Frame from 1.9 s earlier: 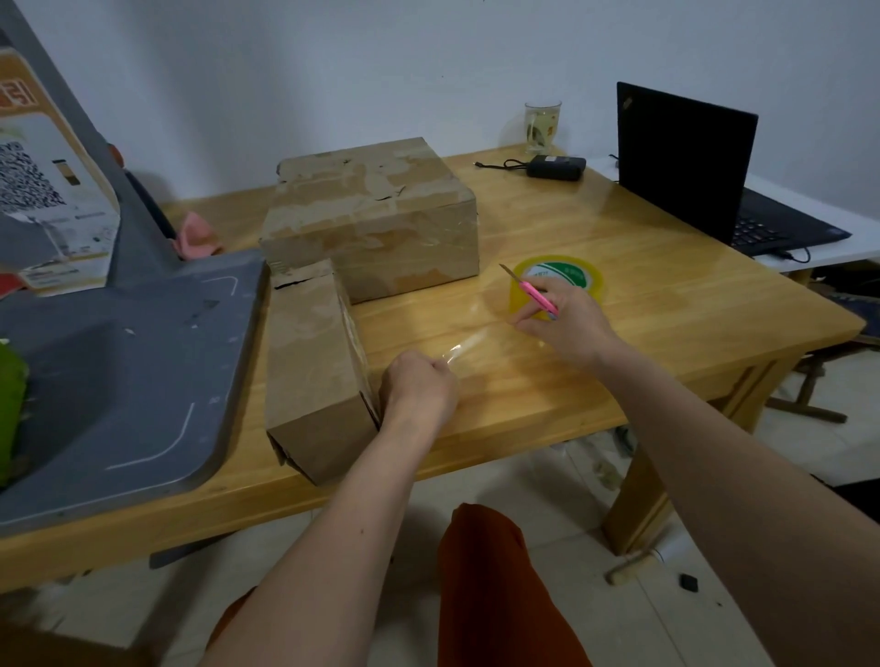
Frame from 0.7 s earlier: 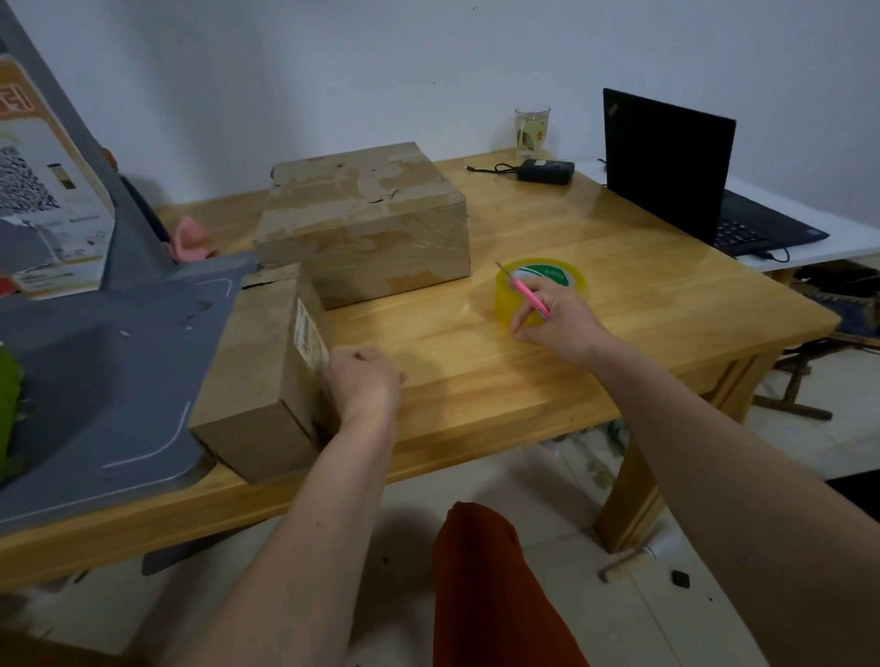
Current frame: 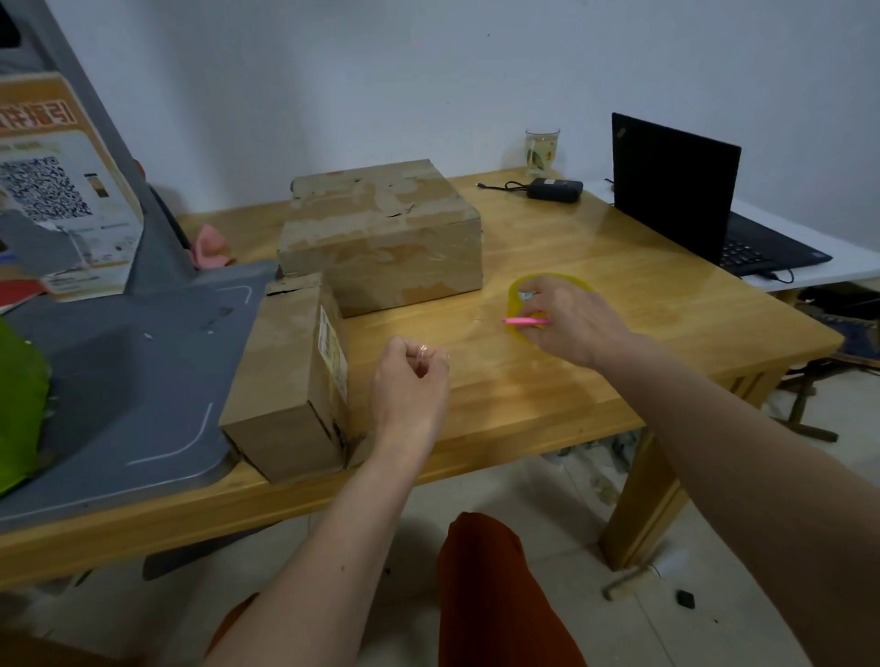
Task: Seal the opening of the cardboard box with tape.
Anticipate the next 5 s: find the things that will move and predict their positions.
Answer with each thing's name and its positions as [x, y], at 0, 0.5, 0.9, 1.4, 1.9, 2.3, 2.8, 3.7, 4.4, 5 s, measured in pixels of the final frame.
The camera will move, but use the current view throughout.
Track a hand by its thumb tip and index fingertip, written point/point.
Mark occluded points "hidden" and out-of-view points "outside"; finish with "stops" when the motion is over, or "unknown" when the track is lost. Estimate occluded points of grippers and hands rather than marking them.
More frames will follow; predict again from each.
pink utility knife: [527, 320] [529, 326] [535, 300] [481, 354] [501, 353] stops
strip of clear tape: [467, 351] [455, 367] [453, 362] [443, 330] [365, 289] [301, 303] [262, 274] [287, 269] [291, 276] [294, 288]
left hand: [437, 347]/[434, 358] [420, 353]/[419, 362] [422, 346]/[420, 356] [415, 310]/[405, 324] [329, 278]/[321, 296] [257, 299]/[258, 298] [228, 281]/[226, 296] [247, 258]/[240, 263] [246, 272]/[246, 289] [254, 285]/[254, 305]
right hand: [518, 321]/[515, 315] [532, 321]/[529, 302] [523, 296]/[549, 281] [484, 361]/[495, 349] [395, 249]/[405, 266] [335, 261]/[336, 268] [290, 242]/[296, 251] [316, 249]/[323, 260] [323, 258]/[328, 269] [326, 265]/[331, 275]

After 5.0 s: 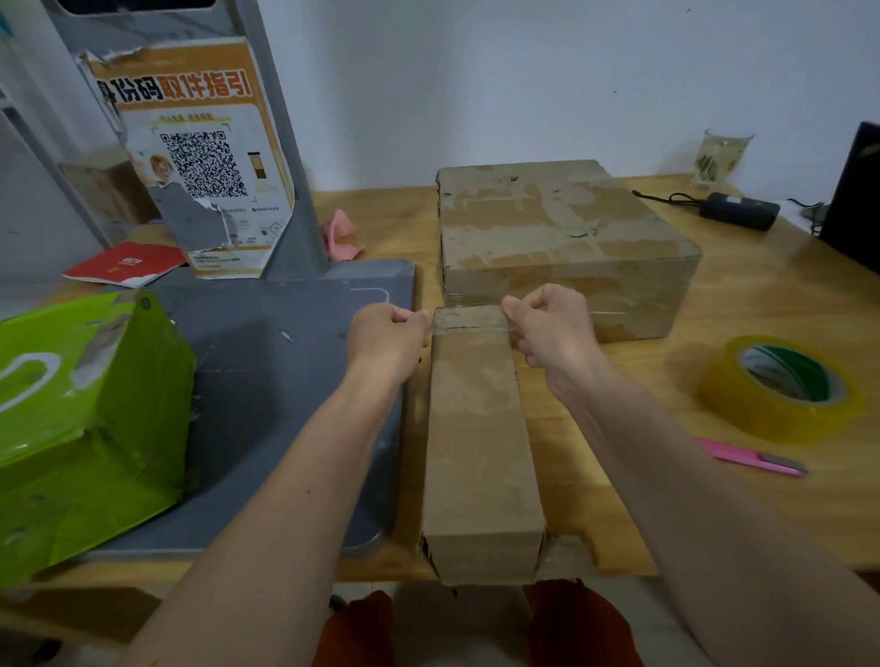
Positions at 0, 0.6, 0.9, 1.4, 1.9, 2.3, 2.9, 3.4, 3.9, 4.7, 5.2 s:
small narrow cardboard box: [480, 440] [480, 440] [480, 440] [475, 458] [470, 459] [470, 460] [477, 439] [524, 447] [535, 438] [509, 434] [511, 435]
left hand: [423, 310]/[428, 339] [423, 328]/[426, 351] [468, 311]/[455, 284] [517, 361]/[524, 296] [522, 372]/[481, 310] [520, 373]/[487, 308] [448, 349]/[457, 370] [471, 355]/[478, 356] [501, 377]/[511, 370] [528, 458]/[513, 404] [538, 479]/[527, 416]
right hand: [506, 295]/[514, 310] [507, 296]/[510, 323] [506, 300]/[509, 326] [514, 325]/[507, 338] [485, 275]/[485, 274] [493, 276]/[474, 286] [573, 338]/[546, 339] [567, 527]/[573, 388] [545, 491]/[573, 376] [532, 473]/[550, 388] [540, 491]/[554, 394]

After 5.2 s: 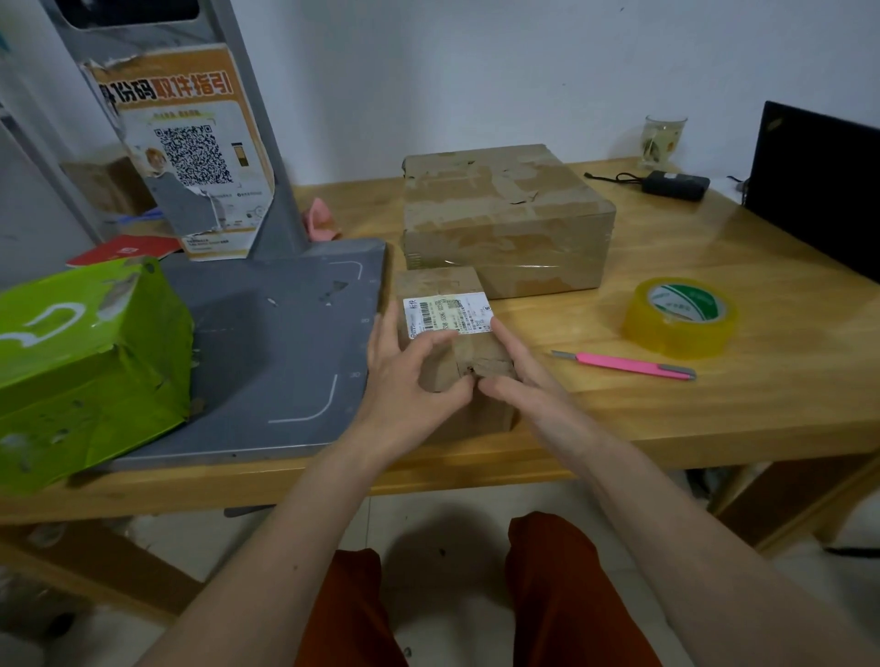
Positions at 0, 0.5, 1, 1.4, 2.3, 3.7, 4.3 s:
left hand: [472, 379]/[464, 333] [482, 378]/[466, 361] [480, 390]/[480, 354] [475, 373]/[476, 344] [461, 390]/[456, 352] [472, 382]/[464, 357] [478, 375]/[471, 348]
right hand: [471, 384]/[487, 319] [475, 374]/[484, 318] [493, 353]/[488, 315] [495, 356]/[487, 319] [477, 363]/[482, 316] [496, 360]/[487, 323] [477, 353]/[476, 324]

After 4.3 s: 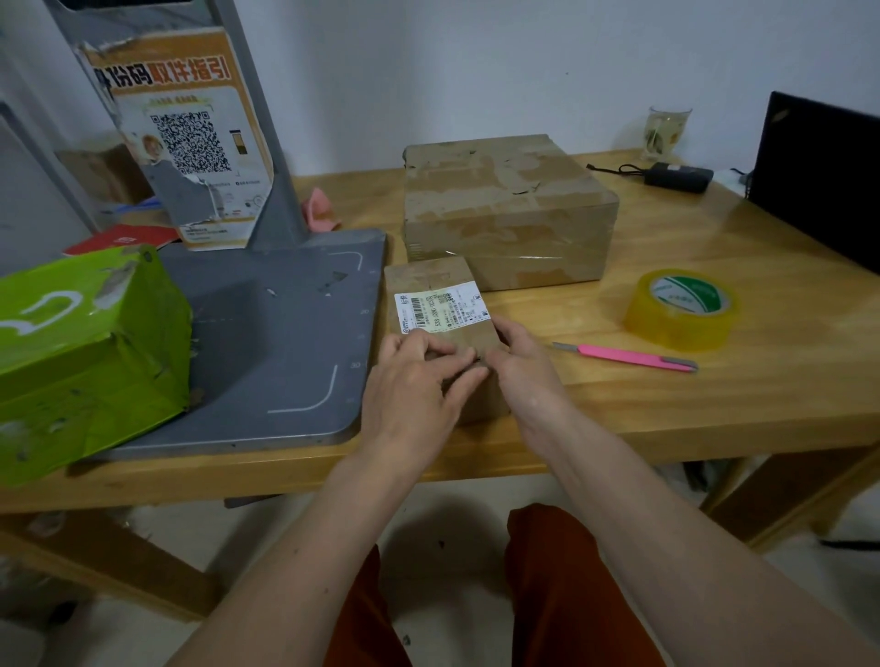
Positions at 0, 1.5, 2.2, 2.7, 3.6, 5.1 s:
small narrow cardboard box: [443, 330] [466, 350] stops
yellowish packing tape roll: [683, 308] [694, 306] [658, 306] [617, 336] [615, 349] [629, 367]
left hand: [480, 365]/[473, 339] [636, 335]/[615, 299] [633, 301]/[635, 268] [583, 295]/[598, 295] [578, 302]/[569, 295] [576, 244]/[573, 231]
right hand: [478, 343]/[478, 315] [674, 333]/[676, 301] [636, 301]/[635, 288] [588, 323]/[591, 307] [585, 315]/[589, 315] [587, 362]/[608, 359]

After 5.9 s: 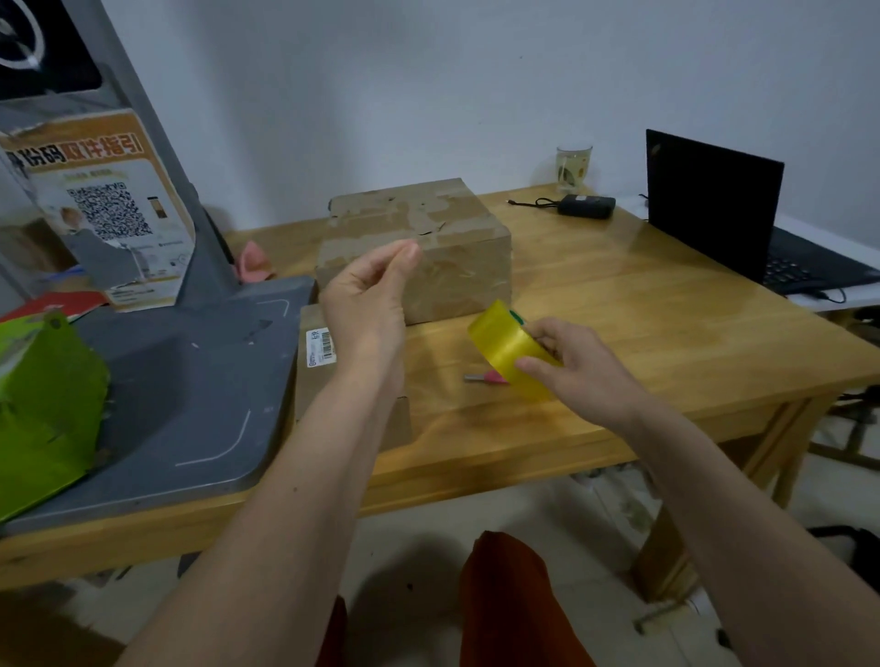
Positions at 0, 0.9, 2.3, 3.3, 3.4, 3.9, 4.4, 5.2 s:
yellowish packing tape roll: [514, 349] [531, 317] stops
pink utility knife: [491, 377] [491, 377] [523, 344] [516, 338] [520, 347] [524, 351] [528, 368] [519, 389]
strip of clear tape: [447, 286] [479, 322] [476, 351] [478, 351] [478, 352] [473, 356] [461, 359] [475, 354]
left hand: [416, 250]/[413, 241] [452, 336]/[454, 314] [459, 361]/[444, 342] [467, 366]/[458, 350] [466, 367]/[458, 352] [462, 370]/[450, 356] [450, 363]/[436, 352] [451, 356]/[437, 337]
right hand: [514, 359]/[515, 333] [523, 358]/[534, 345] [526, 336]/[532, 342] [522, 329]/[526, 334] [525, 337]/[529, 341] [526, 341]/[530, 340] [531, 364]/[534, 367] [525, 354]/[520, 343]

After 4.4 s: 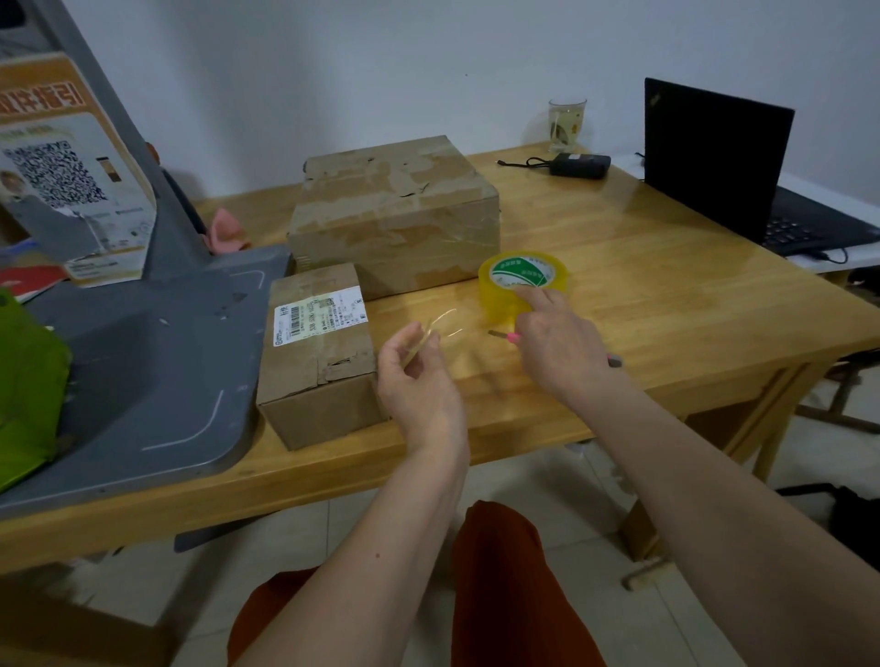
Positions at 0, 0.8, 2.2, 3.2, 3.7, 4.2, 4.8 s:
pink utility knife: [517, 338] [507, 363] stops
strip of clear tape: [445, 330] [459, 324] [310, 344] [346, 361] [354, 365] [361, 371] [353, 371]
left hand: [434, 335]/[419, 323] [433, 327]/[417, 306] [253, 330]/[234, 310] [305, 354]/[222, 286] [342, 371]/[306, 305] [379, 412]/[338, 325] [361, 417]/[317, 340]
right hand: [521, 334]/[524, 336] [515, 323]/[509, 312] [359, 305]/[356, 317] [383, 343]/[387, 364] [376, 347]/[376, 367] [379, 355]/[374, 376] [381, 361]/[380, 366]

